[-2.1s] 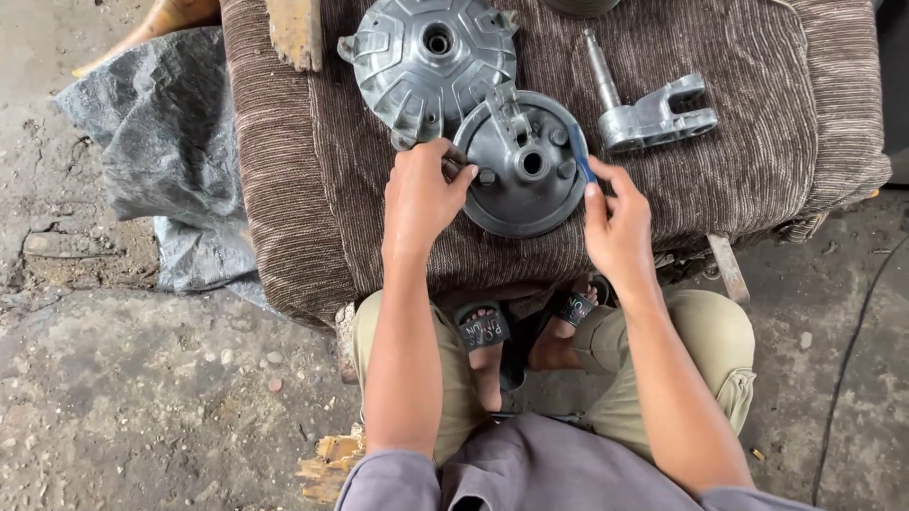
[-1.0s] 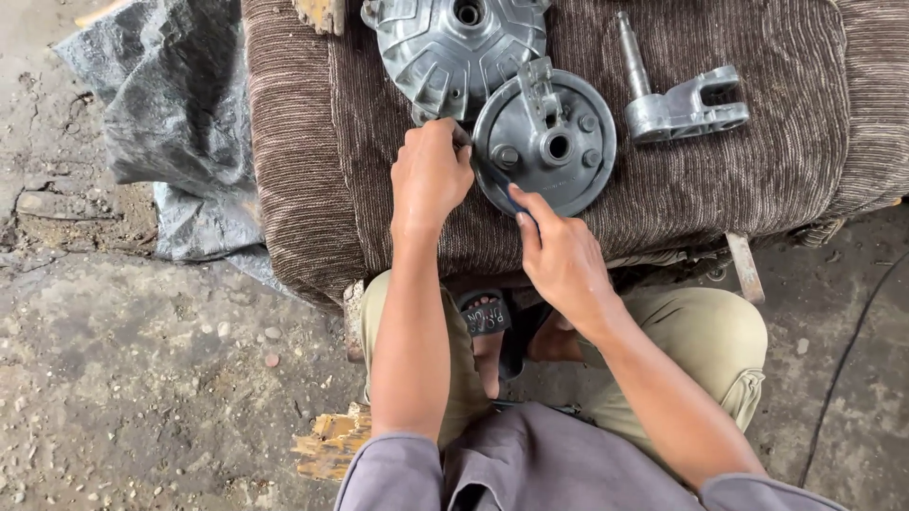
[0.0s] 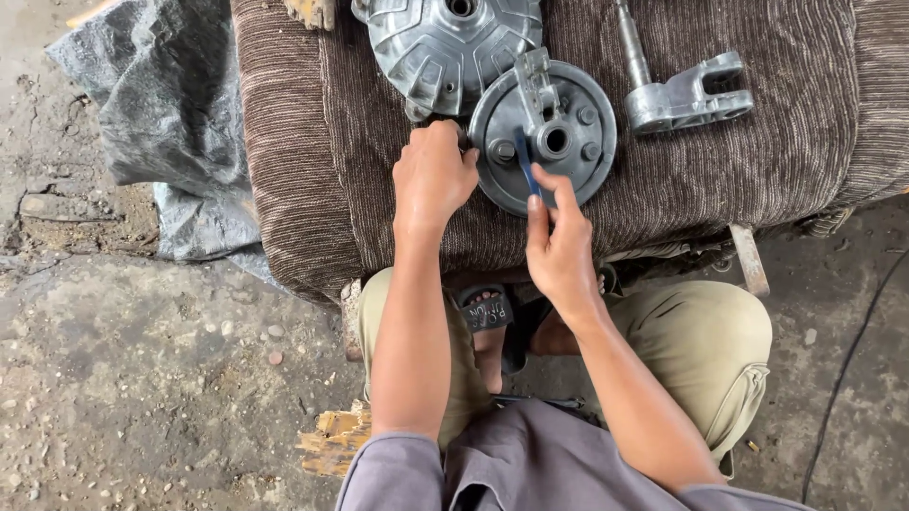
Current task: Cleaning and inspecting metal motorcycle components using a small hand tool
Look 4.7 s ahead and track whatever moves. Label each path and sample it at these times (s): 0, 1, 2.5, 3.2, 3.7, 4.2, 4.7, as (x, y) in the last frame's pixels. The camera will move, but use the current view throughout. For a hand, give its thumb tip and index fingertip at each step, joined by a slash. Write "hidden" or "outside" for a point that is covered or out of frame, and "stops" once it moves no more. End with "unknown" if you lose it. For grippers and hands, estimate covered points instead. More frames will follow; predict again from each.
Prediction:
blue toothbrush: (533, 185) (587, 222) (613, 224) (606, 227) (606, 222) (589, 226) (581, 228)
left hand: (468, 153)/(455, 148) (468, 154)/(456, 146) (470, 151)/(455, 145) (471, 154)/(455, 147) (455, 143)/(452, 144) stops
right hand: (538, 201)/(532, 172) (600, 230)/(577, 215) (622, 240)/(608, 210) (609, 235)/(595, 211) (619, 234)/(604, 208) (599, 237)/(583, 212) (585, 237)/(571, 217)

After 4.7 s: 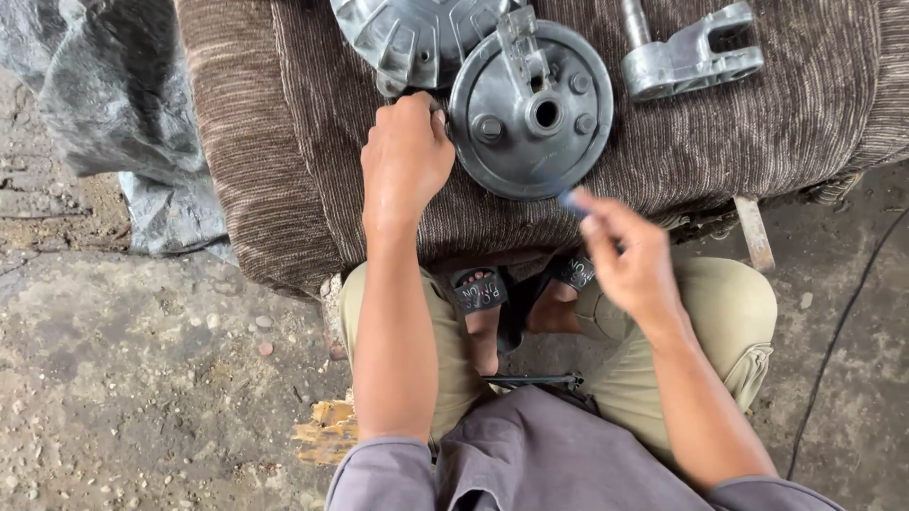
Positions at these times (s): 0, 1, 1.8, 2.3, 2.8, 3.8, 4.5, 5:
blue toothbrush: (577, 209) (565, 197) (584, 119) (596, 110) (595, 165) (600, 172) (585, 118) (586, 108)
left hand: (428, 117)/(433, 122) (429, 114)/(434, 130) (451, 117)/(436, 122) (450, 121)/(437, 120) (451, 127)/(434, 124) stops
right hand: (582, 218)/(566, 197) (567, 213)/(564, 185) (587, 137)/(579, 107) (607, 128)/(597, 93) (604, 183)/(594, 150) (604, 185)/(603, 150) (593, 139)/(587, 102) (594, 125)/(585, 86)

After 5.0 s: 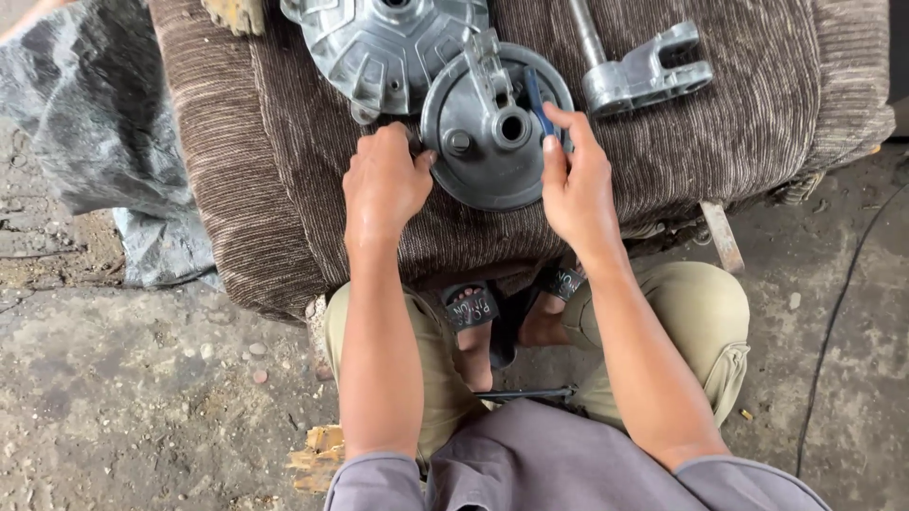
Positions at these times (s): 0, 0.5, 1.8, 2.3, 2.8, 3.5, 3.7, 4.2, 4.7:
blue toothbrush: (547, 126) (550, 126) (548, 157) (549, 141) (565, 159) (602, 177) (584, 197) (572, 198) (582, 189)
left hand: (425, 155)/(407, 152) (425, 152)/(408, 151) (427, 153)/(407, 150) (429, 154)/(407, 151) (425, 151)/(407, 149) (453, 119)/(423, 113) (440, 103)/(418, 106) stops
right hand: (556, 141)/(545, 106) (562, 143)/(549, 111) (552, 174)/(547, 144) (560, 157)/(552, 129) (569, 177)/(551, 143) (564, 180)/(562, 183) (538, 198)/(539, 203) (525, 202)/(536, 199) (531, 195)/(535, 199)

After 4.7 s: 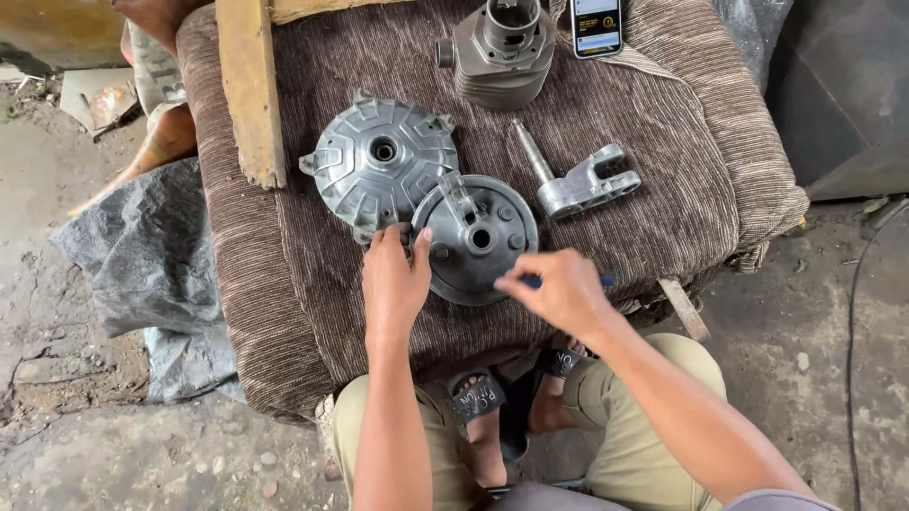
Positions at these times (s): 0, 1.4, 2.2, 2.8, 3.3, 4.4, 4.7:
blue toothbrush: (547, 282) (542, 270) (544, 274) (540, 280) (556, 274) (560, 284) (499, 310)
right hand: (505, 291)/(509, 294) (504, 281)/(507, 285) (508, 281)/(511, 283) (498, 287)/(503, 289) (520, 285)/(521, 282) (527, 295)/(527, 293) (464, 314)/(468, 310)

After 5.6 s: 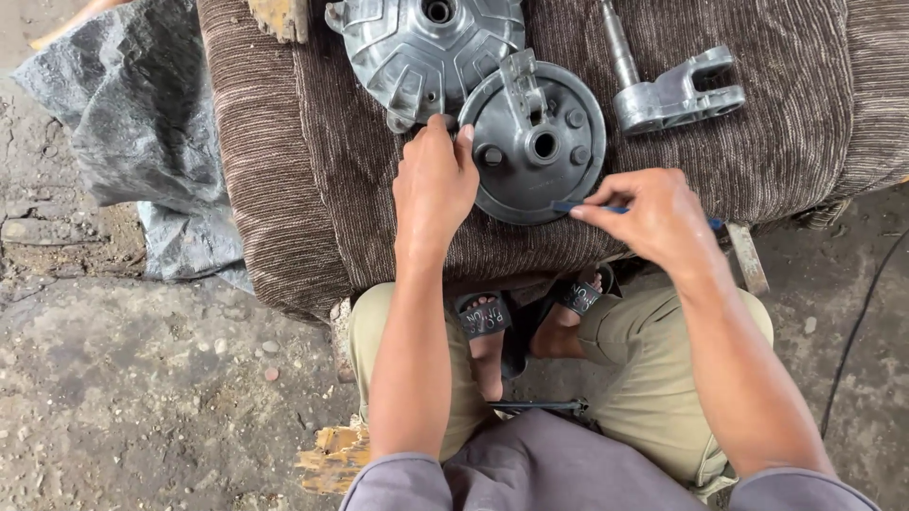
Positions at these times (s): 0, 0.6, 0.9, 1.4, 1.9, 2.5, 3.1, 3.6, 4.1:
blue toothbrush: (632, 213) (649, 209) (567, 223) (641, 215) (654, 204) (543, 221) (616, 233) (586, 220) (636, 211)
right hand: (585, 227)/(588, 223) (602, 207)/(605, 203) (528, 217)/(530, 214) (590, 209)/(592, 208) (610, 191)/(614, 191) (505, 206)/(510, 209) (569, 225)/(575, 221) (542, 217)/(543, 214) (593, 211)/(591, 211)

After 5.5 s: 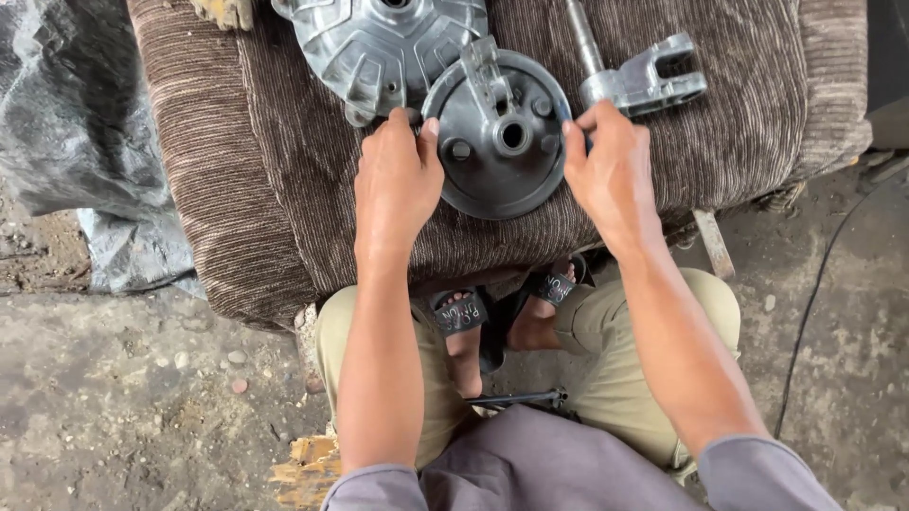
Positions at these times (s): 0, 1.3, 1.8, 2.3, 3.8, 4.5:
blue toothbrush: (592, 146) (600, 165) (605, 178) (594, 178) (598, 195) (612, 188)
left hand: (426, 122)/(406, 121) (451, 134)/(398, 113) (472, 146)/(404, 113) stops
right hand: (561, 132)/(574, 138) (582, 149)/(585, 153) (584, 162)/(588, 167) (579, 164)/(584, 168) (566, 181)/(563, 177) (590, 162)/(593, 161)

